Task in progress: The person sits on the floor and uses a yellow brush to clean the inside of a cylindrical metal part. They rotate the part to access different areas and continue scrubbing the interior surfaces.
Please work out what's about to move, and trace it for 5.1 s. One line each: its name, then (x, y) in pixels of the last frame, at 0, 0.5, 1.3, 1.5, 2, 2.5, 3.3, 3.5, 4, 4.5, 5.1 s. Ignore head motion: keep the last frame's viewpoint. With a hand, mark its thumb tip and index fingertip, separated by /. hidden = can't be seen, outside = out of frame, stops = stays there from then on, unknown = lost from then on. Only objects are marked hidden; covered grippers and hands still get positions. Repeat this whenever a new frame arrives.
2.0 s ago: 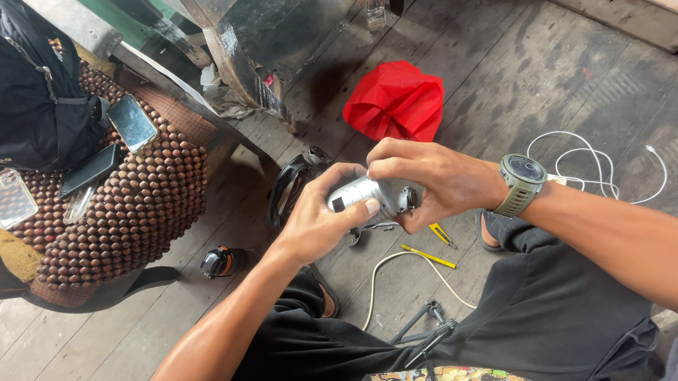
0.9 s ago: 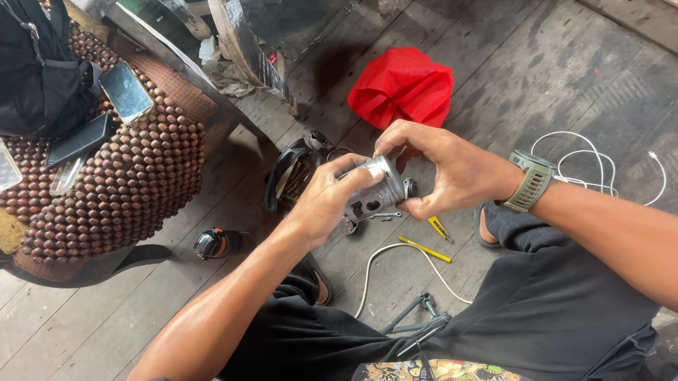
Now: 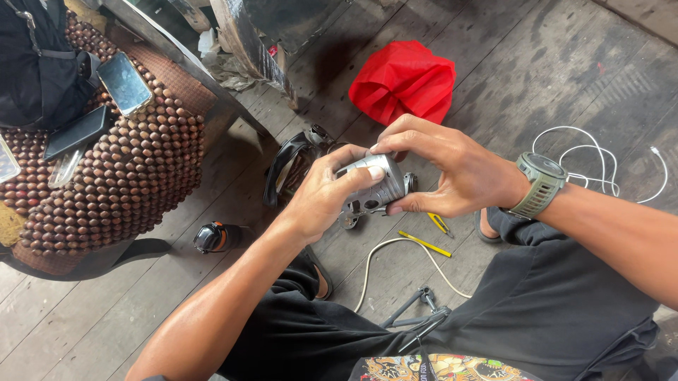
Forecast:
cylindrical metal piston: (372, 184) (376, 194) (379, 187) (383, 171) (399, 190) (361, 189) (357, 200) (356, 193) (333, 168) (364, 163) (378, 184)
yellow brush: (425, 243) (425, 243) (425, 243) (425, 243) (425, 243) (425, 243) (413, 237) (406, 244) (413, 253) (404, 148) (430, 167)
left hand: (380, 175)/(385, 166) (379, 192)/(385, 172) (388, 176)/(390, 167) (330, 128)/(380, 166) (384, 172)/(379, 158) (360, 164)/(362, 179) (349, 175)/(357, 174) (346, 170)/(354, 173) (319, 144)/(323, 151) (347, 134)/(361, 139) (393, 215)/(371, 152)
right hand: (387, 212)/(373, 152) (390, 224)/(382, 165) (393, 216)/(380, 157) (408, 190)/(384, 140) (430, 196)/(382, 152) (414, 201)/(413, 198) (407, 239)/(409, 224) (389, 227)/(385, 222) (407, 282)/(390, 255) (381, 161)/(382, 149) (404, 184)/(403, 171)

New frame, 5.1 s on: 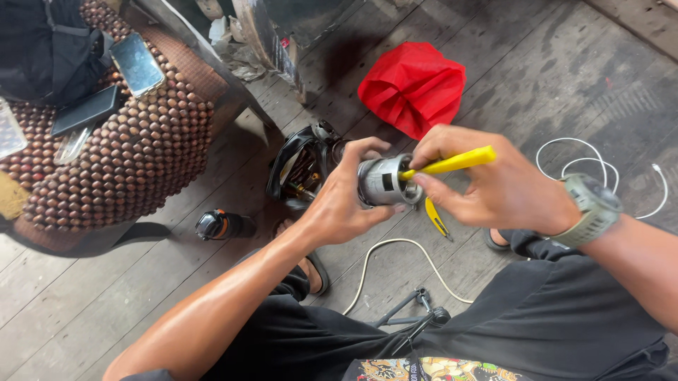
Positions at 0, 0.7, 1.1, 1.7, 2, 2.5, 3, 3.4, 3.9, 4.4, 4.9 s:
cylindrical metal piston: (388, 180) (401, 221) (394, 227) (389, 230) (388, 231) stops
yellow brush: (443, 165) (469, 249) (439, 227) (408, 222) (406, 229) (416, 230) (419, 233) (409, 242) (411, 251) (418, 245) (456, 226)
left hand: (400, 211)/(384, 147) (423, 231)/(396, 194) (418, 235)/(385, 203) (415, 239)/(385, 208) (416, 241)/(383, 210) (415, 242)/(384, 211) (415, 242)/(383, 212) (412, 244)/(382, 213) (405, 243)/(374, 213) (411, 247)/(376, 215) (411, 239)/(374, 217)
right hand: (416, 180)/(416, 168) (428, 243)/(419, 237) (425, 233)/(420, 230) (403, 240)/(397, 231) (404, 241)/(399, 238) (413, 242)/(404, 235) (416, 241)/(405, 236) (407, 251)/(399, 247) (407, 261)/(398, 250) (413, 250)/(402, 244) (446, 236)/(430, 223)

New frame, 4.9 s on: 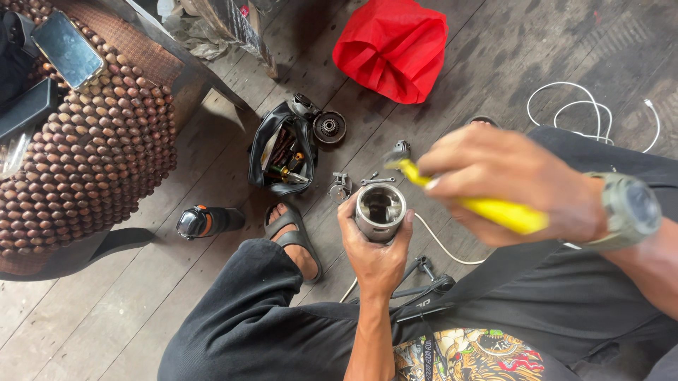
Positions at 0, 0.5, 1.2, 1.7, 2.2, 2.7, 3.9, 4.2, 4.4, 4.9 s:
yellow brush: (466, 196) (433, 205) (424, 210) (441, 204) (424, 211) (456, 192) (439, 204) (431, 216) (426, 230) (427, 224)
left hand: (409, 213)/(365, 194) (402, 219)/(360, 188) (403, 220)/(358, 198) (408, 218)/(370, 202) (414, 223)/(381, 205) (412, 224)/(382, 204) (416, 227)/(390, 205) (416, 225)/(389, 209) stops
right hand: (450, 207)/(430, 194) (412, 217)/(406, 208) (413, 217)/(402, 210) (420, 218)/(414, 208) (412, 226)/(405, 214) (436, 200)/(430, 192) (421, 220)/(414, 208) (414, 227)/(413, 216) (411, 239)/(413, 227) (410, 234)/(409, 222)

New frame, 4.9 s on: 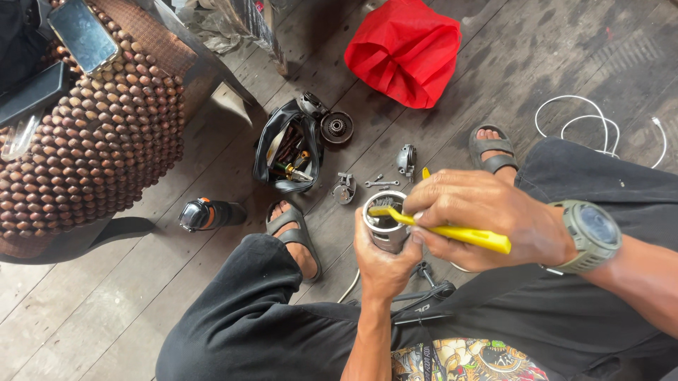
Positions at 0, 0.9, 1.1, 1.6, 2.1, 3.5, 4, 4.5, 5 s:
yellow brush: (440, 229) (484, 197) (490, 203) (471, 210) (446, 190) (480, 205) (444, 206) (484, 194) (460, 196)
left hand: (420, 229)/(392, 214) (403, 237)/(390, 194) (396, 245)/(384, 203) (369, 237)/(391, 206) (369, 230)/(385, 218) (354, 216)/(415, 217) (363, 209)/(413, 215) (368, 205)/(411, 222) (367, 203)/(412, 209)
right hand: (422, 237)/(421, 225) (450, 203)/(459, 193) (451, 208)/(463, 216) (448, 224)/(443, 211) (423, 211)/(417, 195) (450, 206)/(450, 197) (434, 219)/(415, 205) (452, 195)/(451, 191) (438, 209)/(430, 203)

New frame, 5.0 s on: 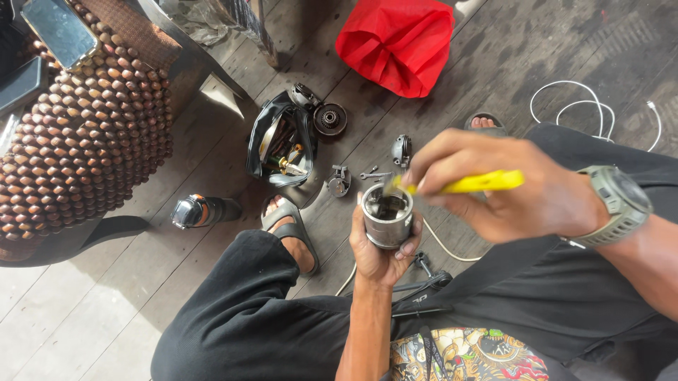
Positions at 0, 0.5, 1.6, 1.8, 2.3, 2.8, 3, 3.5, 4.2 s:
yellow brush: (453, 185) (424, 204) (465, 225) (473, 224) (460, 237) (420, 240) (432, 241) (481, 214) (455, 204)
left hand: (361, 195)/(406, 200) (359, 195)/(405, 206) (347, 201)/(389, 201) (348, 206)/(377, 199) (347, 205)/(390, 192) (346, 205)/(382, 199) (340, 202)/(374, 203) (338, 200)/(384, 203) (343, 205)/(373, 199)
right hand: (431, 199)/(423, 193) (415, 220)/(402, 215) (441, 229)/(432, 218) (453, 226)/(439, 217) (438, 247)/(431, 238) (417, 234)/(401, 236) (425, 235)/(408, 228) (446, 207)/(449, 197) (433, 202)/(423, 192)

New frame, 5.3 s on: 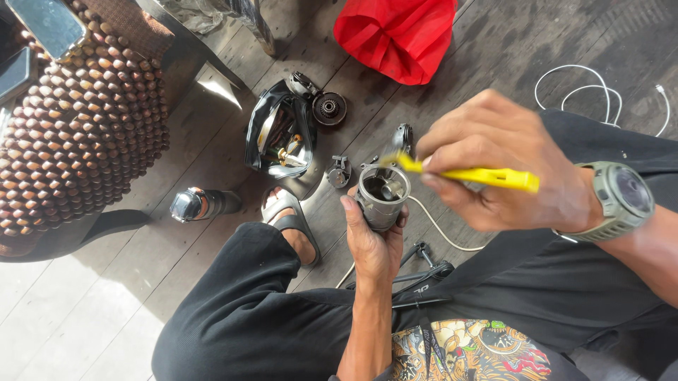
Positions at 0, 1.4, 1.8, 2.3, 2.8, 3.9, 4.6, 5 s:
yellow brush: (461, 173) (445, 189) (435, 189) (431, 190) (431, 193) (494, 144) (429, 193) (447, 189)
left hand: (343, 199)/(374, 184) (342, 200)/(376, 188) (345, 202)/(373, 188) (348, 203)/(374, 188) (349, 205)/(375, 190) (335, 202)/(381, 191) (347, 199)/(396, 196) (350, 199)/(400, 188)
right hand: (427, 178)/(431, 166) (420, 193)/(420, 183) (415, 198)/(411, 188) (415, 197)/(407, 190) (411, 202)/(409, 192) (456, 143)/(463, 134) (412, 198)/(409, 195) (417, 190)/(415, 188)

